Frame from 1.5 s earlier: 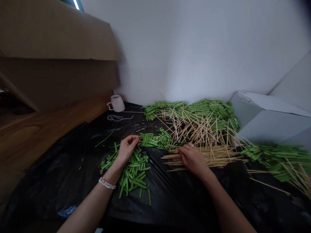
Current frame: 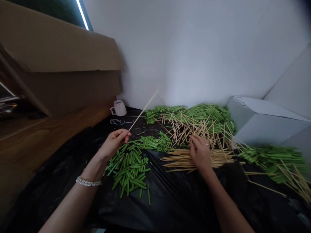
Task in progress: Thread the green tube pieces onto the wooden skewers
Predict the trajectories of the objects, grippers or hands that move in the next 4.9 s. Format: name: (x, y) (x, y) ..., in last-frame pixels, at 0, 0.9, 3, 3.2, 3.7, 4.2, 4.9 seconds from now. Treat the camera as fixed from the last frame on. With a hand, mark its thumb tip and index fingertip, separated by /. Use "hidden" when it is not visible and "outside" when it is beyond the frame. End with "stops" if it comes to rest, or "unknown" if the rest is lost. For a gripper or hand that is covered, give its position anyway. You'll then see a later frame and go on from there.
wooden skewer: (143, 111) (221, 126) hidden hidden (164, 145) (161, 150) (190, 181)
wooden skewer with green tubes: hidden hidden hidden (179, 101) (155, 132) (155, 135) (167, 142)
left hand: (131, 134)/(134, 138) (166, 185)/(166, 182) (163, 191)/(164, 186) (159, 165)/(160, 164) (153, 131)/(153, 130) (150, 129)/(152, 130) (162, 139)/(163, 141)
right hand: (190, 142)/(188, 136) (236, 118)/(236, 115) unknown

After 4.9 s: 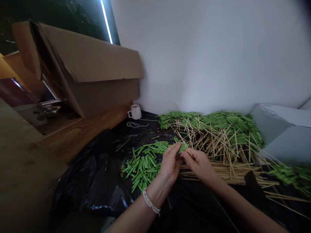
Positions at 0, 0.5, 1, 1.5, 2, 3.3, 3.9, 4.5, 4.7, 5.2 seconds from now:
wooden skewer: (214, 193) (215, 192) (212, 192) (216, 197) (214, 197) (193, 154) (194, 161) (191, 163) (189, 165) (187, 167)
wooden skewer with green tubes: (186, 148) (185, 146) (177, 142) (177, 143) (176, 144) hidden hidden hidden hidden hidden
green tube piece: hidden (148, 143) (162, 140) (166, 141) (166, 144) hidden hidden hidden hidden hidden
left hand: (181, 144)/(182, 147) (148, 146)/(150, 145) (162, 141)/(163, 139) (166, 143)/(167, 142) (168, 147)/(167, 145) (145, 139)/(145, 139) (142, 141)/(141, 141) (142, 141)/(140, 142) (147, 148)/(146, 147) (161, 169)/(161, 169)
right hand: (183, 153)/(184, 161) (181, 152)/(180, 159) (172, 149)/(172, 156) (173, 152)/(173, 159) (173, 156)/(173, 162) (189, 150)/(188, 152) (188, 157)/(188, 155) (182, 160)/(184, 154) (182, 163)/(180, 158) (183, 168)/(177, 160)

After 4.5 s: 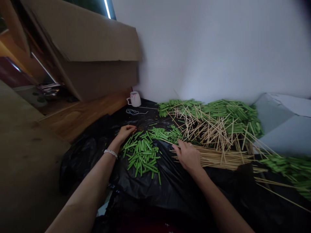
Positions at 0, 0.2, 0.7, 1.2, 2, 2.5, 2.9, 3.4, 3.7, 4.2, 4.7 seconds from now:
wooden skewer: (184, 148) (182, 150) (179, 152) (175, 153) (174, 151) (175, 152) (176, 152) (176, 154) (176, 155) (175, 156) (173, 156)
green tube piece: hidden hidden (152, 151) (150, 139) (151, 140) (153, 141) (153, 141) (154, 142) (153, 143) (154, 144) (160, 146)
left hand: (138, 127)/(137, 128) (142, 133)/(142, 133) (154, 153)/(155, 153) (152, 138)/(153, 137) (151, 139)/(153, 138) (152, 141)/(155, 138) (153, 141)/(155, 140) (154, 142)/(156, 141) (153, 143)/(154, 142) (154, 143)/(154, 142) (159, 147)/(160, 146)
right hand: (175, 146)/(178, 141) (174, 148)/(174, 144) (175, 152)/(170, 145) (174, 153)/(169, 145) (170, 152)/(164, 143) (171, 152)/(164, 144) (170, 153)/(164, 145) (170, 154)/(164, 146) (168, 153)/(163, 146) (167, 152)/(163, 147) (165, 151)/(162, 147)

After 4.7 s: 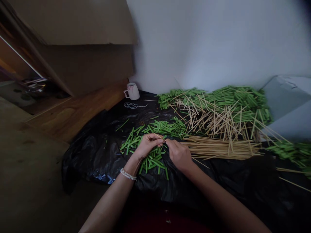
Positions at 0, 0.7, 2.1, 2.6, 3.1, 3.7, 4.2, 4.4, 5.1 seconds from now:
wooden skewer: (179, 149) (181, 147) (181, 145) (181, 146) (181, 147) (181, 145) (184, 145) (184, 145) (181, 146)
green tube piece: (164, 140) (166, 139) (168, 136) (166, 137) (166, 138) (167, 137) (170, 135) (169, 135) (166, 137)
green tube piece: hidden (150, 150) (157, 131) (157, 134) (157, 135) (152, 130) hidden hidden hidden
green tube piece: hidden hidden hidden hidden hidden hidden (154, 141) (154, 141) (153, 130)
left hand: (164, 141)/(164, 140) (151, 153)/(150, 152) (157, 134)/(158, 131) (157, 136)/(157, 134) (158, 136)/(157, 135) (151, 130)/(153, 130) (152, 143)/(156, 142) (153, 143)/(156, 143) (154, 132)/(154, 128)
right hand: (170, 144)/(166, 140) (172, 144)/(168, 140) (175, 144)/(169, 137) (174, 146)/(168, 139) (173, 144)/(168, 139) (174, 142)/(170, 138) (177, 141)/(172, 136) (176, 141)/(172, 136) (174, 143)/(169, 138)

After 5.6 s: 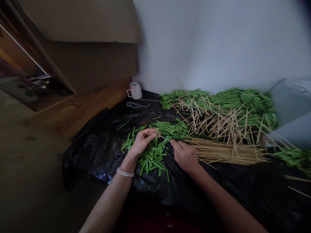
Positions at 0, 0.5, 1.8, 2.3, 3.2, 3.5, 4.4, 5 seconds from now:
green tube piece: (157, 134) (158, 134) (165, 139) (169, 136) (167, 137) (167, 137) (165, 139) (166, 139)
green tube piece: hidden hidden hidden (159, 143) (159, 143) (156, 133) (158, 134) (158, 135)
left hand: (158, 135)/(158, 131) (158, 136)/(158, 132) (162, 138)/(162, 138) (161, 145)/(159, 144) (161, 145)/(159, 145) (157, 134)/(157, 135) (158, 136)/(160, 132) (158, 136)/(160, 133)

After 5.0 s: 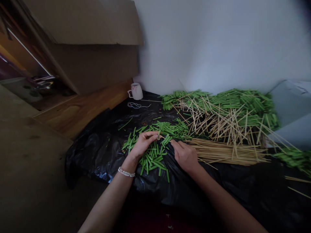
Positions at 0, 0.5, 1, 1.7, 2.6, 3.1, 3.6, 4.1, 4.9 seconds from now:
green tube piece: (159, 135) (160, 135) (161, 136) (162, 139) (165, 137) (166, 137) (164, 139) stops
green tube piece: hidden hidden hidden hidden (148, 147) (154, 139) (156, 133) (157, 135) (158, 137)
left hand: (159, 136)/(161, 133) (160, 137)/(161, 134) (160, 139)/(160, 137) (162, 141)/(162, 140) (149, 148)/(150, 147) (154, 142)/(155, 143) (156, 135)/(156, 133) (158, 138)/(158, 135) (159, 140)/(158, 137)

